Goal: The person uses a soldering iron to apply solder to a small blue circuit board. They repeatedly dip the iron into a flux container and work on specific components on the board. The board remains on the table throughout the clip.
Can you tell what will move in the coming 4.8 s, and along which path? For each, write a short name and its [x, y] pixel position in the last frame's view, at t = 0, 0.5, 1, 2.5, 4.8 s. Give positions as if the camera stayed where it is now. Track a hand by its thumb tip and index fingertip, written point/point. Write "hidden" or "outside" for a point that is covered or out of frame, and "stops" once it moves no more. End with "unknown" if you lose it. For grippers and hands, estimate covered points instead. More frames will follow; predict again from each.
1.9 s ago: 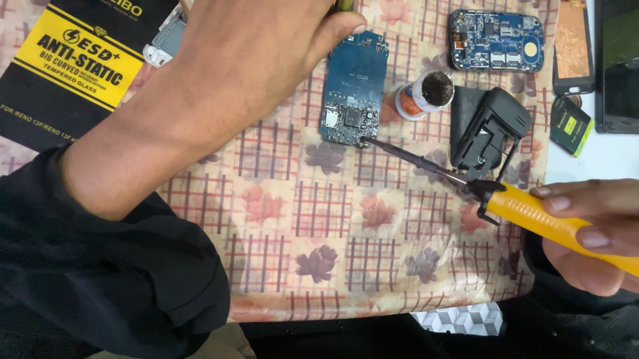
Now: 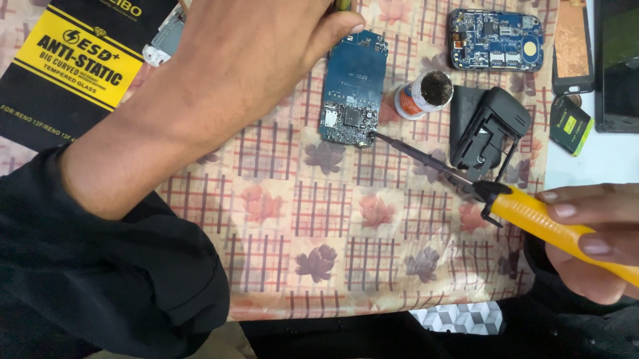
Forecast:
yellow-handled soldering iron: [515, 205] [516, 205] [500, 191] [484, 206] [617, 168]
right hand: [593, 281]/[585, 235] [606, 285]/[597, 239] [542, 247]/[574, 219] [543, 292]/[529, 252] [559, 223]/[587, 195]

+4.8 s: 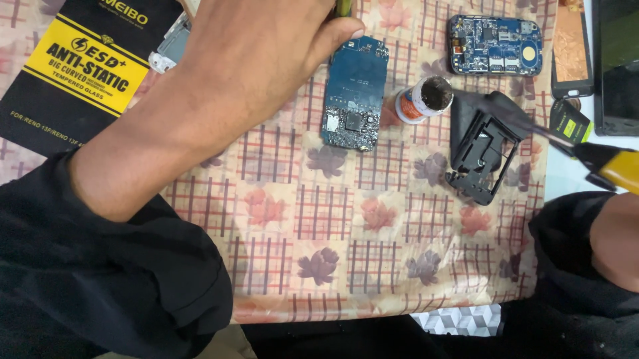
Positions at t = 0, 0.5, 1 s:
yellow-handled soldering iron: [615, 166] [559, 149] [600, 171]
right hand: [559, 222]/[586, 193] [560, 208]/[588, 174] [571, 222]/[605, 183]

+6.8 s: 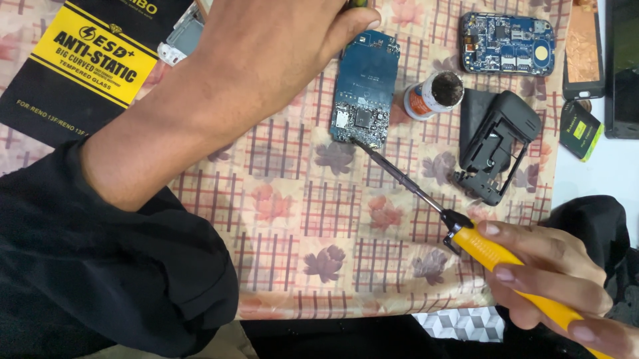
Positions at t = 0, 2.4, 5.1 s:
yellow-handled soldering iron: [472, 241] [485, 251] [556, 191]
right hand: [496, 294]/[560, 279] [554, 346]/[552, 283] [571, 221]/[563, 234]

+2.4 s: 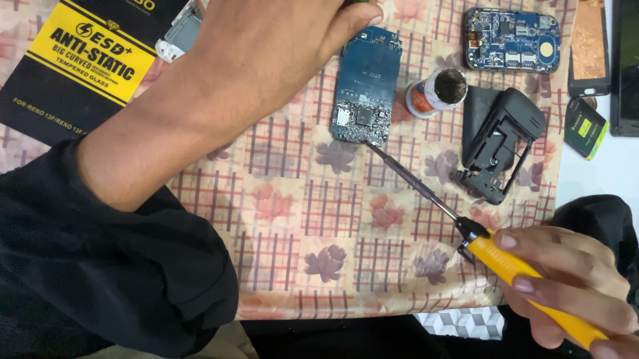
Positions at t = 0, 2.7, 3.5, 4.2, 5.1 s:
yellow-handled soldering iron: [487, 250] [559, 189] [509, 234] [507, 242] [507, 242]
left hand: [365, 16]/outside [369, 9]/outside [363, 12]/outside [370, 16]/[351, 6] [369, 12]/[345, 6]
right hand: [556, 347]/[555, 283] [573, 220]/[565, 233] [608, 341]/[584, 273] [592, 342]/[563, 267] [559, 333]/[606, 291]

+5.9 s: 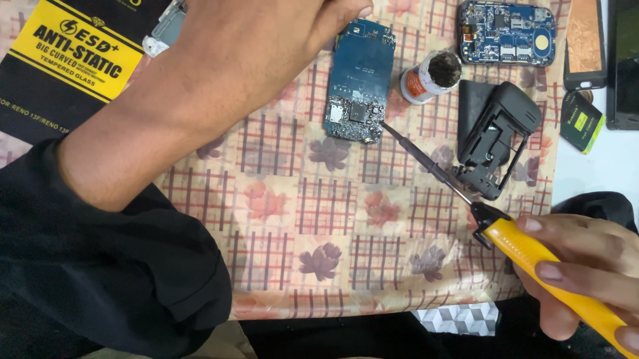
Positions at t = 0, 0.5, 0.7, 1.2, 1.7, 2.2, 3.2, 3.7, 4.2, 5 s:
yellow-handled soldering iron: [504, 235] [497, 236] [496, 236] [496, 238] [504, 239] [496, 236] [487, 248] [487, 246] [487, 244] [489, 252]
right hand: [552, 317]/[548, 261] [552, 334]/[592, 279] [545, 327]/[546, 262] [549, 333]/[562, 274] [551, 322]/[549, 263] [550, 330]/[553, 271] [523, 331]/[536, 278] [518, 332]/[526, 274] [536, 331]/[542, 276] [536, 340]/[540, 282]

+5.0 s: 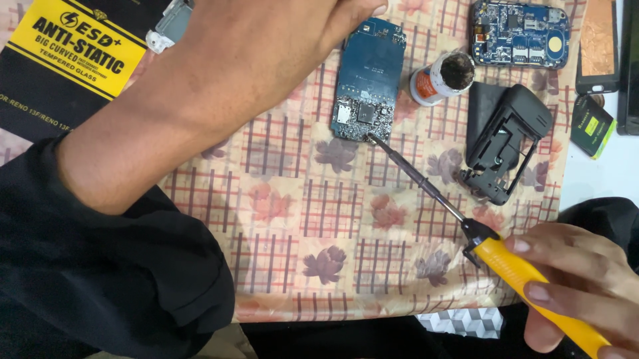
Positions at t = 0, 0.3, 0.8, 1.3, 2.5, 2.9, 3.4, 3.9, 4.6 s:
yellow-handled soldering iron: [493, 253] [492, 249] [493, 230] [496, 221] [567, 226] [566, 225] [561, 215] [530, 204] [528, 204]
right hand: [540, 342]/[545, 285] [536, 339]/[562, 299] [531, 308]/[527, 259] [536, 290]/[529, 234] outside/[584, 219] [633, 271]/[615, 217] [612, 245]/[629, 203] [601, 269]/[607, 204] [594, 267]/[602, 205]

